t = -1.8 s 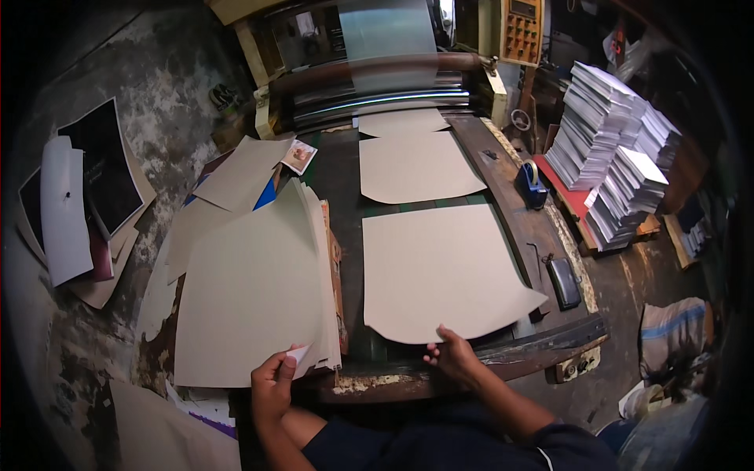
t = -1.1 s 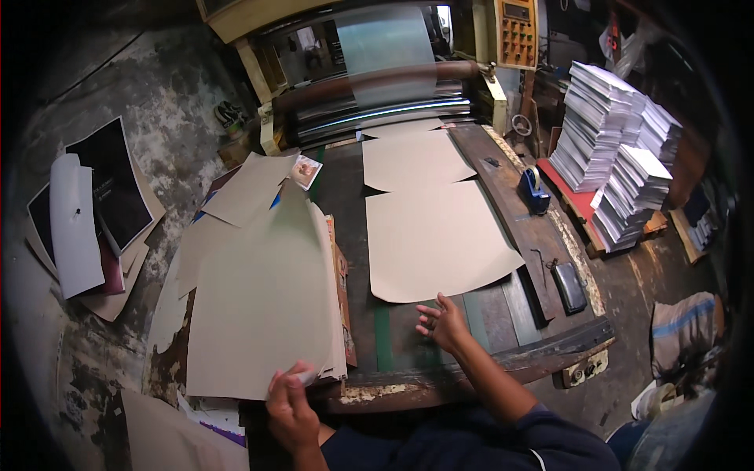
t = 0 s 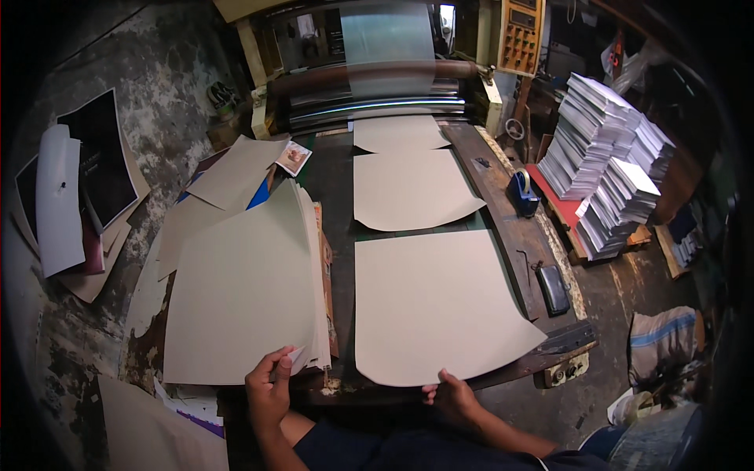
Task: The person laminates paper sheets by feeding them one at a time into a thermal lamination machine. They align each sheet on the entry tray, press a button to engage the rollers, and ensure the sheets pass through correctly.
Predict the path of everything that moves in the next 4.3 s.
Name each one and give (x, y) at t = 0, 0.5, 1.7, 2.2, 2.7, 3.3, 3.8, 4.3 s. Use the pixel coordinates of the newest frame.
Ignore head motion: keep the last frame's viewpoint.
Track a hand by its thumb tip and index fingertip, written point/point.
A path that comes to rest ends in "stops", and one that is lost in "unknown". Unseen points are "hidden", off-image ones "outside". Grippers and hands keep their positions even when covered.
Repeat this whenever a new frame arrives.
beige paper sheet: (438, 306) (432, 263) (406, 118) stops
beige paper sheet: (242, 292) (243, 291) (435, 334) (438, 314) (436, 272) (431, 220) (420, 151) (420, 151)
beige paper sheet: hidden hidden (241, 290) (241, 290) (234, 286) (396, 288) (441, 324) (444, 326)
left hand: (292, 359)/(291, 352) (289, 363)/(267, 346) (342, 388)/(305, 330) (303, 361)/(301, 339) (241, 349)/(261, 341) (374, 413)/(371, 388) (336, 386)/(300, 336) (300, 365)/(297, 348)
right hand: (443, 369)/(434, 379) (437, 319)/(427, 325) (443, 396)/(433, 397) (444, 381)/(430, 388) (446, 330)/(431, 337) (462, 342)/(441, 341) (454, 388)/(444, 393) (452, 393)/(440, 397)

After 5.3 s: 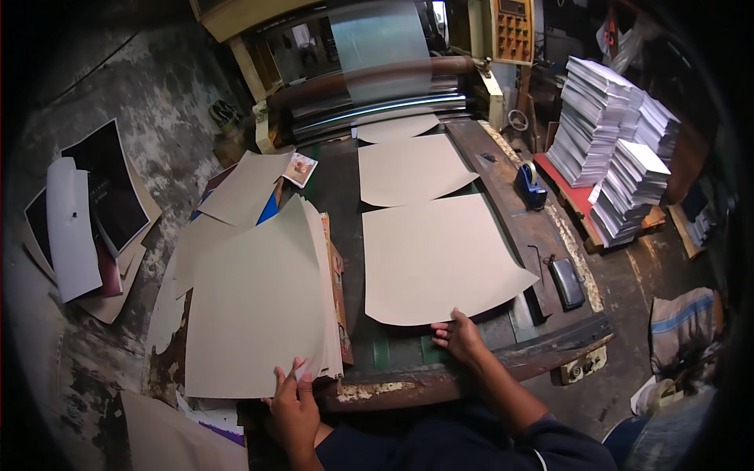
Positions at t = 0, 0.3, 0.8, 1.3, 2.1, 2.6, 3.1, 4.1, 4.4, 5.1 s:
beige paper sheet: (438, 259) (422, 204) stops
beige paper sheet: (257, 306) (257, 296) (421, 305) (426, 347) (433, 276) (388, 226) stops
beige paper sheet: hidden hidden (251, 307) (249, 319) (242, 306) (391, 303) (445, 335) (438, 266) (429, 249) (435, 223)
beige paper sheet: hidden hidden hidden hidden hidden (235, 321) (235, 321) (277, 283) (272, 263) (280, 273)
left hand: (305, 374)/(299, 365) (297, 383)/(296, 371) (331, 386)/(316, 362) (299, 368)/(292, 358) (265, 372)/(265, 362) (369, 417)/(378, 395) (328, 363)/(306, 328) (312, 394)/(294, 374) (305, 396)/(297, 381) (315, 389)/(299, 378)
right hand: (455, 309)/(441, 316) (450, 308)/(438, 311) (460, 359)/(451, 366) (470, 402)/(458, 408) (460, 330)/(451, 335) (467, 341)/(454, 343) (473, 393)/(462, 400) (465, 361)/(446, 373) (462, 360)/(452, 366) (415, 226)/(426, 214)

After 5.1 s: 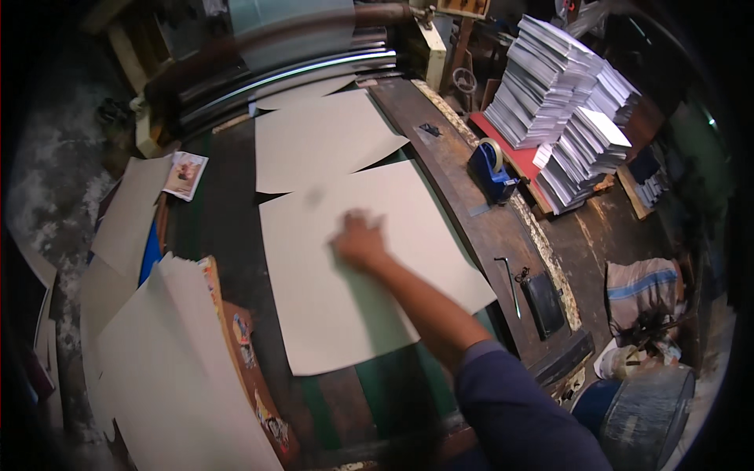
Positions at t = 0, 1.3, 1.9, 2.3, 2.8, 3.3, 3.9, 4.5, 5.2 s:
beige paper sheet: (171, 377) outside outside outside hidden hidden hidden hidden hidden
beige paper sheet: hidden (166, 434) (166, 434) (166, 434) (158, 454) outside (394, 398) outside outside
left hand: outside (424, 436)/(414, 426) outside outside outside outside outside outside outside/(222, 467)
right hand: (330, 244)/(342, 222) (406, 434)/(395, 432) (385, 347)/(375, 351) (376, 302)/(362, 309) (383, 328)/(369, 325) (401, 449)/(384, 445) (394, 391)/(386, 398) (440, 435)/(423, 430) (437, 469)/(428, 470)

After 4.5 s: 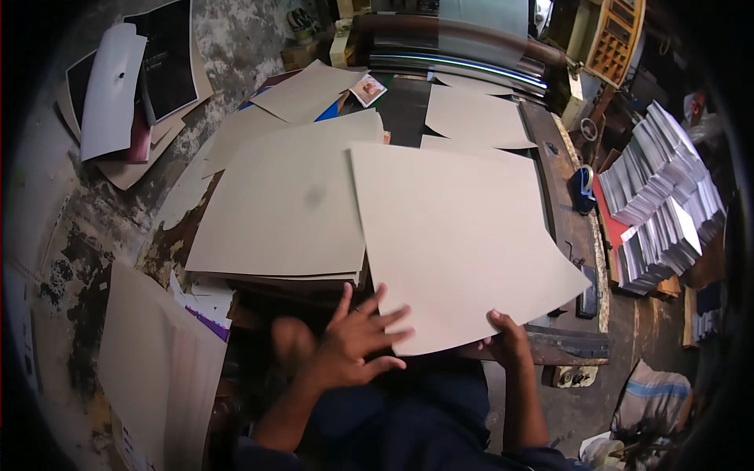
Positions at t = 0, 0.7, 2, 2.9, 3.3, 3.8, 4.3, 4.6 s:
beige paper sheet: (454, 245) (481, 307) (537, 115) stops
beige paper sheet: (283, 206) (307, 199) (390, 188) (510, 300) (521, 266) (530, 170) stops
beige paper sheet: hidden hidden (232, 244) (304, 202) (299, 198) (307, 185) (486, 269) (494, 304)
left hand: (399, 356)/(408, 332) (347, 245)/(331, 231) (345, 294)/(342, 304) (343, 294)/(334, 269) (326, 272)/(329, 269) (293, 265)/(308, 274) (383, 336)/(375, 306) (347, 298)/(335, 264)
right hand: (496, 311)/(480, 311) (457, 378)/(444, 383) (487, 286)/(470, 281) (456, 376)/(442, 380) (473, 335)/(454, 336) (482, 331)/(478, 321) (485, 335)/(474, 332) (466, 370)/(452, 374)

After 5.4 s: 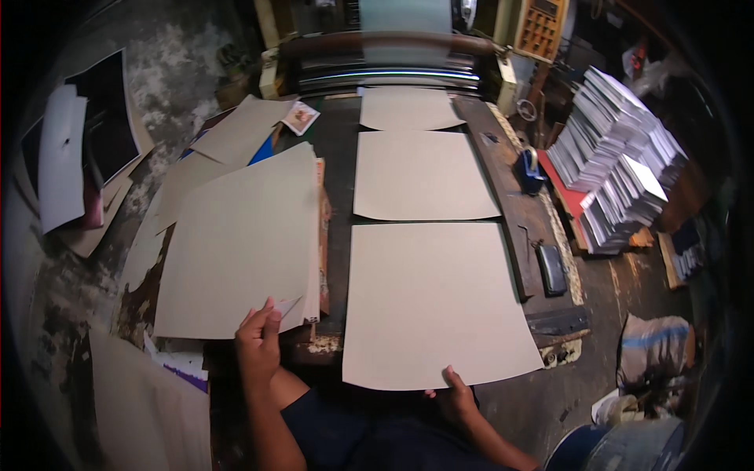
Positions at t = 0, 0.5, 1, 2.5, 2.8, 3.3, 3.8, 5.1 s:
beige paper sheet: (434, 306) (416, 94) stops
beige paper sheet: (236, 250) (234, 248) (414, 291) (435, 288) (434, 264) (433, 140) stops
beige paper sheet: hidden hidden (240, 250) (240, 250) (240, 250) (247, 247) (237, 235) (434, 279)
left hand: (277, 311)/(278, 305) (273, 314)/(285, 318) (367, 387)/(364, 370) (304, 321)/(291, 285) (292, 317)/(289, 294) (279, 305)/(278, 295) (242, 307)/(247, 294) (285, 309)/(289, 306)
right hand: (450, 365)/(433, 371) (454, 344)/(446, 335) (463, 346)/(453, 347) (446, 345)/(428, 353) (446, 329)/(433, 330) outside/(363, 459) outside/(448, 469) (424, 336)/(409, 344)

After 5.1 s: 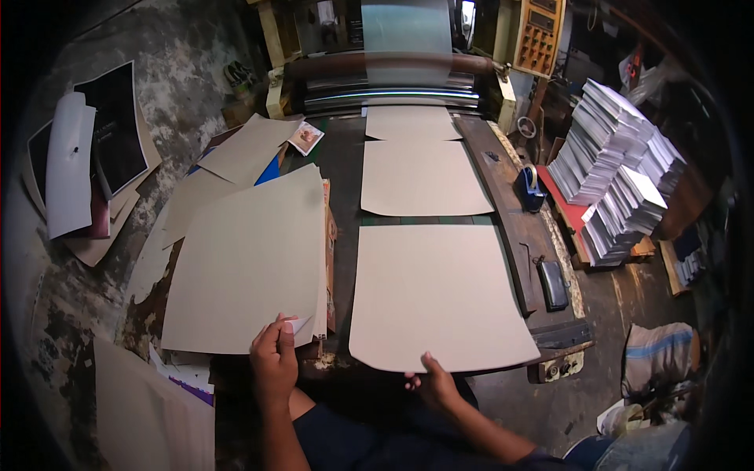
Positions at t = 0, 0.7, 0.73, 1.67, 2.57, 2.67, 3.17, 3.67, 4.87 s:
beige paper sheet: (436, 297) (411, 118) (411, 118) (411, 118) (411, 118) (411, 118) (411, 118) (411, 118) hidden
beige paper sheet: (245, 268) (284, 249) (307, 247) (461, 328) (414, 168) stops
beige paper sheet: hidden hidden hidden (314, 265) (425, 278) stops
beige paper sheet: hidden hidden hidden hidden (244, 271) (242, 273) (245, 272) (248, 267) (440, 274)
left hand: (292, 327)/(295, 324) (272, 335)/(283, 329) (287, 342)/(297, 337) (304, 343)/(291, 319) (291, 326)/(291, 323) (292, 324)/(292, 320) (295, 322)/(292, 316) (272, 315)/(280, 313) (302, 340)/(296, 320)
right hand: (428, 353)/(413, 361) (429, 308)/(418, 306) (431, 308)/(417, 305) (426, 392)/(413, 396) (465, 329)/(447, 315) (576, 324)/(543, 286) unknown

